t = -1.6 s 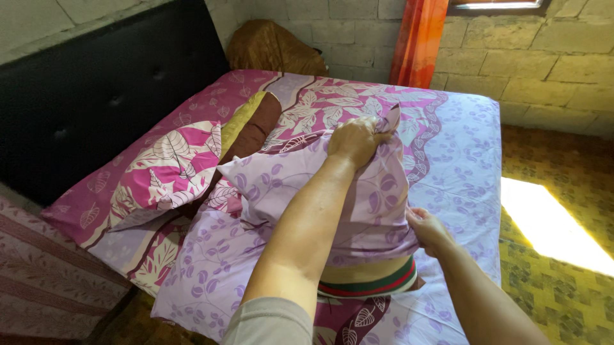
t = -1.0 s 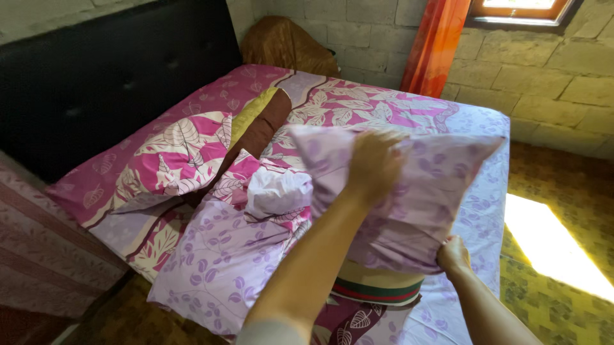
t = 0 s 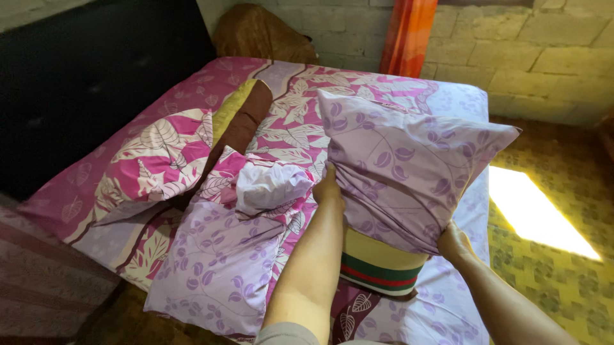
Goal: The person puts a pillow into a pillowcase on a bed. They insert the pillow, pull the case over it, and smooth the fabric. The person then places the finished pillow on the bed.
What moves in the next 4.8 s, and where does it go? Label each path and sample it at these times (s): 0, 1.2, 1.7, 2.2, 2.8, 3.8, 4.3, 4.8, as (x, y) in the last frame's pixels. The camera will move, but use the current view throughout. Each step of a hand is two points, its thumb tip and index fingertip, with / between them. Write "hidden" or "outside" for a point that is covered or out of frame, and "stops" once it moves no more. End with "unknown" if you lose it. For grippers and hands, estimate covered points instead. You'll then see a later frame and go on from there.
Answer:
brown striped pillow: (382, 259) (385, 265) (377, 277) (367, 282) (361, 303) hidden hidden (381, 239)
pink and lilac leaf-print pillowcase: (401, 172) (415, 174) (418, 202) (395, 195) (417, 188) (386, 231) (371, 209) (358, 184)
left hand: (332, 164)/(330, 182) (374, 224)/(372, 227) (370, 250)/(364, 250) (350, 250)/(340, 240) (372, 174)/(379, 177) (273, 147)/(296, 140) (329, 144)/(296, 120) (371, 252)/(371, 215)
right hand: (442, 232)/(442, 225) (458, 236)/(443, 228) (429, 268)/(432, 263) (461, 222)/(451, 220) (405, 229)/(441, 210) (456, 230)/(452, 210) (413, 218)/(415, 206) (401, 244)/(406, 236)

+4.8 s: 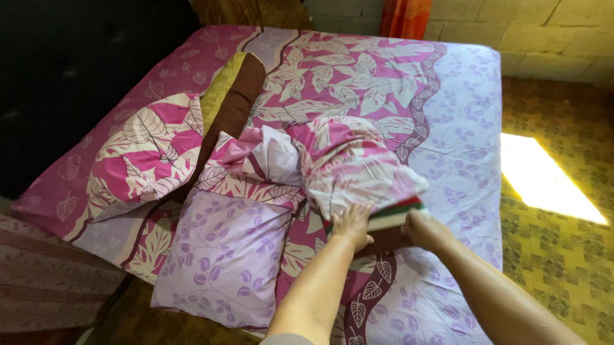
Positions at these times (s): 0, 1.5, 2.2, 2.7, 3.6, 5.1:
brown striped pillow: (384, 225) (404, 281) (396, 320) (393, 317) (422, 336) hidden
pink and lilac leaf-print pillowcase: (355, 168) (395, 185) (413, 219) (419, 223) (393, 229) (419, 198)
left hand: (373, 241)/(371, 202) (388, 227)/(382, 210) (390, 278)/(403, 245) (372, 284)/(375, 259) (352, 165)/(314, 163) (305, 58)/(310, 82)
right hand: (405, 228)/(409, 218) (411, 208)/(407, 200) (427, 275)/(426, 268) (414, 300)/(423, 288) (423, 315)/(415, 306) (573, 116)/(572, 125)

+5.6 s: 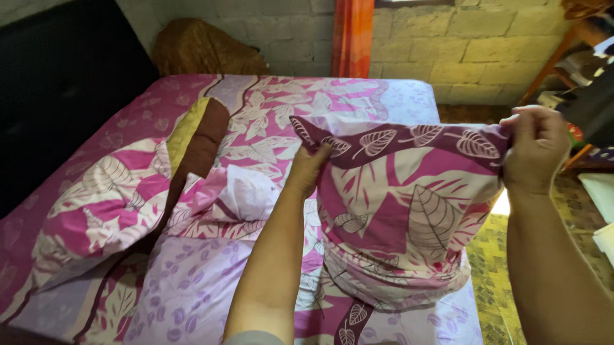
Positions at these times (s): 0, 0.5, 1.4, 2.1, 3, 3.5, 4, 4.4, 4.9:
brown striped pillow: hidden hidden hidden hidden hidden (407, 181) (398, 147) (386, 196) (399, 189)
pink and lilac leaf-print pillowcase: (398, 206) (399, 214) (389, 211) (398, 210) (398, 188) (402, 138) (392, 238) (379, 266) (393, 265)
left hand: (326, 145)/(327, 143) (305, 140)/(310, 141) (273, 164)/(286, 156) (298, 136)/(302, 139) (350, 206)/(322, 186) (311, 170)/(322, 174) (311, 153)/(324, 166) (304, 186)/(319, 192) (385, 223)/(392, 204)
right hand: (527, 116)/(523, 118) (516, 135)/(494, 126) (491, 134)/(478, 133) (506, 175)/(512, 162) (431, 225)/(435, 228) (457, 169)/(442, 180) (461, 156)/(463, 158) (439, 212)/(431, 210) (453, 214)/(445, 208)

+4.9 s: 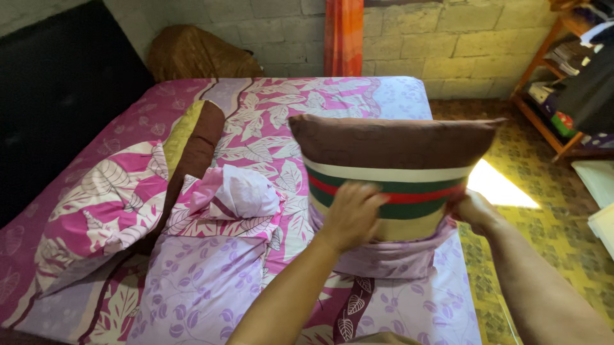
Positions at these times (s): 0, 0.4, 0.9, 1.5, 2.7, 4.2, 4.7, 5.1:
brown striped pillow: (393, 182) (377, 178) (371, 173) (372, 174) (370, 175) (380, 176) (385, 188) (406, 208)
pink and lilac leaf-print pillowcase: (389, 257) (396, 257) (411, 243) (413, 243) (407, 246) (371, 247) (371, 249) (362, 268)
left hand: (377, 212)/(383, 194) (449, 185)/(455, 117) (447, 175)/(453, 122) (429, 189)/(456, 120) (441, 197)/(467, 135) (305, 215)/(312, 210) (317, 185)/(320, 185) (333, 178)/(340, 181)
right hand: (446, 205)/(439, 199) (439, 215)/(434, 214) (460, 169)/(448, 172) (463, 172)/(457, 159) (464, 177)/(448, 174) (390, 132)/(396, 132) (377, 152)/(384, 139) (306, 208)/(310, 153)

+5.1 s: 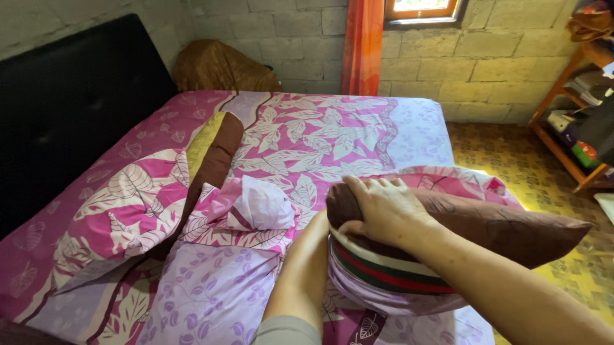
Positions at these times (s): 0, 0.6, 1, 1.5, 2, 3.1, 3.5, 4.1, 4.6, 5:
brown striped pillow: (441, 235) (449, 215) (437, 201) (432, 203) (416, 194) (415, 204) (422, 209) (450, 219) (441, 227) (444, 228)
pink and lilac leaf-print pillowcase: (393, 295) (398, 269) (388, 273) (393, 276) (416, 268) (413, 267) (404, 267) (398, 270) (398, 277) (403, 274)
left hand: (361, 199)/(367, 202) (360, 165)/(356, 167) (339, 209)/(335, 205) (364, 214)/(355, 204) (430, 239)/(427, 234) (390, 230)/(383, 232) (322, 200)/(340, 214) (343, 157)/(360, 150) (348, 172)/(359, 172) (365, 190)/(381, 179)
right hand: (344, 228)/(350, 172) (390, 169)/(392, 154) (365, 170)/(363, 160) (357, 179)/(364, 152) (402, 167)/(416, 145) (409, 168)/(427, 172) (423, 170)/(430, 166) (361, 215)/(353, 181) (368, 196)/(373, 163) (375, 192)/(367, 142)

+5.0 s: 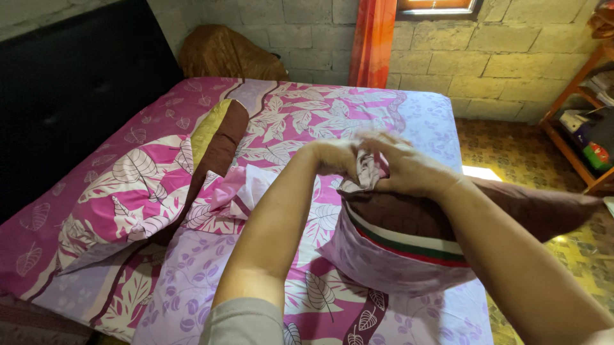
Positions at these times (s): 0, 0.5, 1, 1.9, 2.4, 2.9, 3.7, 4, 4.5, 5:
brown striped pillow: (436, 222) (433, 217) (425, 209) (435, 212) (442, 210) (457, 194) (452, 204) (442, 198) (418, 221) (427, 212)
pink and lilac leaf-print pillowcase: (393, 266) (390, 264) (390, 263) (392, 262) (393, 258) (388, 246) (402, 258) (409, 256) (405, 271) (418, 256)
left hand: (360, 182)/(377, 171) (363, 161)/(369, 150) (362, 153)/(369, 147) (375, 162)/(370, 165) (393, 149)/(381, 160) (399, 189)/(398, 176) (380, 166)/(382, 154) (402, 162)/(399, 159) (461, 164)/(447, 174) (493, 178)/(480, 160)
right hand: (369, 184)/(364, 133) (364, 190)/(359, 168) (368, 189)/(359, 169) (379, 188)/(383, 169) (384, 187)/(391, 183) (399, 190)/(405, 178) (418, 191)/(413, 179) (511, 179)/(531, 165) (458, 207)/(458, 190) (513, 192)/(498, 183)

